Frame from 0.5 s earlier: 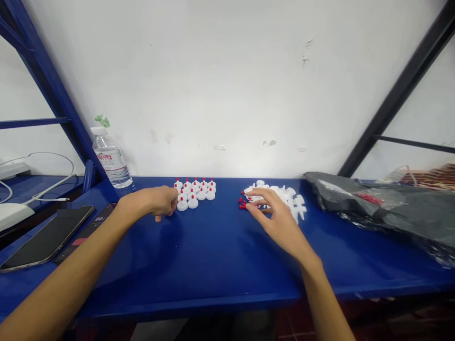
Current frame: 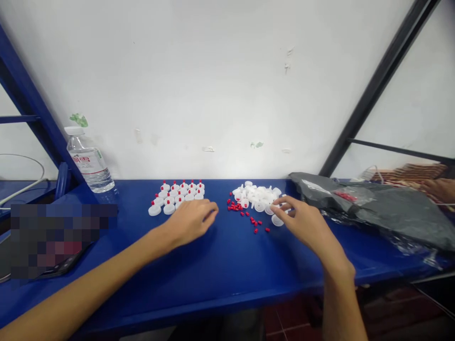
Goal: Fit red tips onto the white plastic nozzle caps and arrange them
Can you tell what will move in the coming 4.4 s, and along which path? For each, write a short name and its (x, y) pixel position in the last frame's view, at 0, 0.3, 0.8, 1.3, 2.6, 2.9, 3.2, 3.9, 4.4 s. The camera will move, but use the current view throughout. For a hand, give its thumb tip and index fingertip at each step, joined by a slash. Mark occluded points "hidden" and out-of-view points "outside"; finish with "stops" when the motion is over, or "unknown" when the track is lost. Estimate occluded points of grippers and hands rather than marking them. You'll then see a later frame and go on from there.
white nozzle cap: (277, 220) (283, 217) (269, 211) (231, 217) (228, 216) (225, 220) (217, 220) (196, 207) (192, 205)
small red tip: hidden (256, 230) hidden hidden (221, 212) hidden hidden hidden hidden
left hand: (215, 212)/(216, 216) (241, 237)/(254, 229) (243, 233)/(246, 234) (213, 208)/(220, 208) (224, 210)/(224, 211) (223, 213)/(224, 214) (214, 215)/(220, 214) (194, 200)/(201, 201) (189, 200)/(195, 200)
right hand: (273, 207)/(273, 208) (272, 218)/(278, 216) (266, 217)/(264, 208) (227, 225)/(229, 208) (224, 222)/(227, 206) (223, 226)/(223, 210) (223, 228)/(225, 207) (229, 221)/(228, 210) (274, 202)/(267, 200)

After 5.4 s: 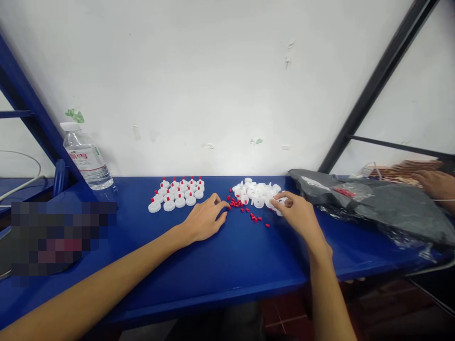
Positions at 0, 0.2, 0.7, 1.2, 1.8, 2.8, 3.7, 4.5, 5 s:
white nozzle cap: hidden hidden hidden (276, 195) (266, 197) (238, 212) (215, 204) (203, 201) hidden
small red tip: hidden hidden (243, 243) hidden hidden (232, 212) hidden hidden hidden
left hand: (226, 213)/(229, 207) (228, 214)/(231, 208) (238, 228)/(243, 221) (248, 252)/(251, 250) (230, 208)/(229, 208) (232, 213)/(232, 213) (210, 202)/(213, 204) (199, 196)/(208, 199) (199, 196)/(199, 201)
right hand: (272, 199)/(274, 202) (274, 197)/(276, 200) (273, 196)/(277, 197) (274, 196)/(270, 191) (260, 198)/(263, 195) (236, 217)/(233, 207) (250, 187)/(241, 197) (258, 183)/(244, 193) (255, 185)/(246, 194)

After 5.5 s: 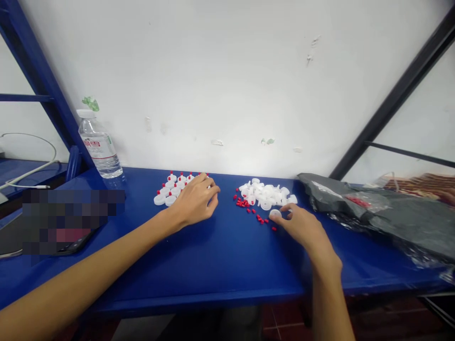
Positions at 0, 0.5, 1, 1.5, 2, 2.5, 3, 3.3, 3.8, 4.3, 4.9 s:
white nozzle cap: (274, 215) (275, 215) (272, 213) (276, 210) (289, 207) (289, 204) (271, 197) (256, 204) (250, 210) (253, 213) (186, 212)
left hand: (215, 193)/(219, 194) (222, 203)/(227, 205) (222, 204)/(227, 207) (222, 205)/(227, 207) (228, 216)/(237, 213) (235, 203)/(241, 203) (237, 209)/(239, 210) (237, 203)/(240, 202) (240, 208)/(248, 207) (241, 210)/(253, 211) (183, 208)/(186, 211)
right hand: (275, 214)/(281, 213) (276, 212)/(274, 214) (274, 210)/(272, 212) (276, 207)/(275, 209) (291, 200)/(290, 194) (287, 200)/(289, 199) (267, 200)/(266, 191) (250, 208)/(256, 205) (244, 215)/(249, 210) (247, 221)/(251, 212) (252, 200)/(251, 193)

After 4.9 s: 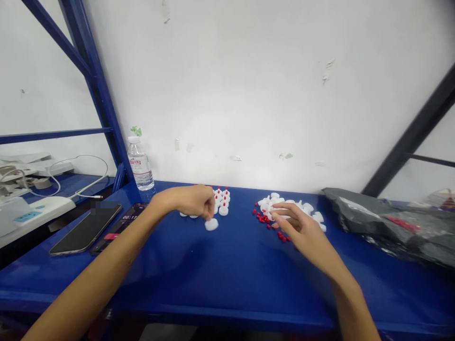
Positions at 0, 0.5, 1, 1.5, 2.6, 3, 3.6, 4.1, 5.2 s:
white nozzle cap: (211, 224) (180, 221) (183, 220) hidden (183, 218) stops
white nozzle cap: hidden hidden hidden hidden hidden hidden (296, 224) (283, 224) (281, 226)
left hand: (208, 220)/(210, 223) (174, 215)/(178, 217) (198, 209)/(195, 190) (195, 211)/(188, 191) (190, 206)/(187, 193) (205, 216)/(207, 215) (268, 227)/(272, 222) (268, 227)/(270, 230) (276, 227)/(274, 227)
right hand: (274, 215)/(272, 209) (279, 216)/(274, 208) (279, 215)/(274, 210) (279, 215)/(274, 211) (278, 216)/(272, 214) (304, 216)/(301, 216) (292, 230)/(290, 223) (284, 225)/(282, 220) (285, 231)/(278, 219)

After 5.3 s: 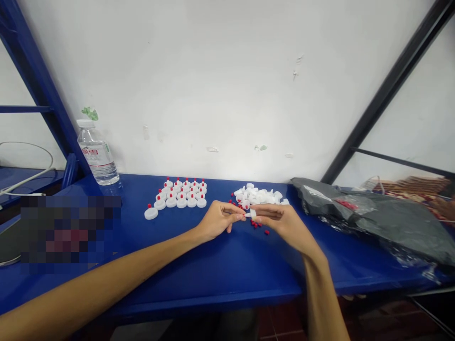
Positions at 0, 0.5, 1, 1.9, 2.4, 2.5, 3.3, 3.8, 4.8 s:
white nozzle cap: (252, 214) (250, 214) (220, 214) (170, 213) stops
white nozzle cap: hidden hidden hidden hidden hidden hidden (243, 205) (246, 204) (258, 206)
small red tip: (245, 215) hidden hidden hidden hidden hidden (167, 204) stops
right hand: (253, 219)/(249, 208) (252, 217)/(248, 210) (260, 208)/(255, 205) (259, 210)/(255, 210) (261, 208)/(256, 208) (261, 208)/(256, 207) (242, 208)/(240, 201) (246, 204)/(250, 204) (258, 208)/(261, 208)

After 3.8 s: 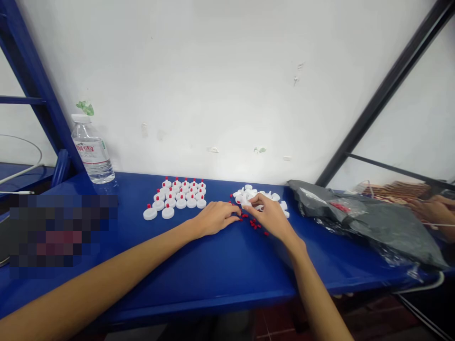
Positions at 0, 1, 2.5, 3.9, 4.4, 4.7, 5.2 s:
white nozzle cap: (247, 206) (259, 207) (251, 209) (186, 214) (184, 210) stops
small red tip: hidden hidden (242, 208) hidden (184, 203) stops
left hand: (239, 218)/(240, 218) (250, 230)/(256, 221) (243, 210)/(244, 208) (188, 209)/(191, 207) (231, 212)/(231, 208) (230, 215)/(232, 209) (227, 212)/(231, 214)
right hand: (247, 206)/(250, 205) (259, 209)/(262, 210) (251, 215)/(249, 203) (263, 203)/(257, 200) (272, 210)/(263, 204) (267, 214)/(261, 207) (263, 208)/(259, 204)

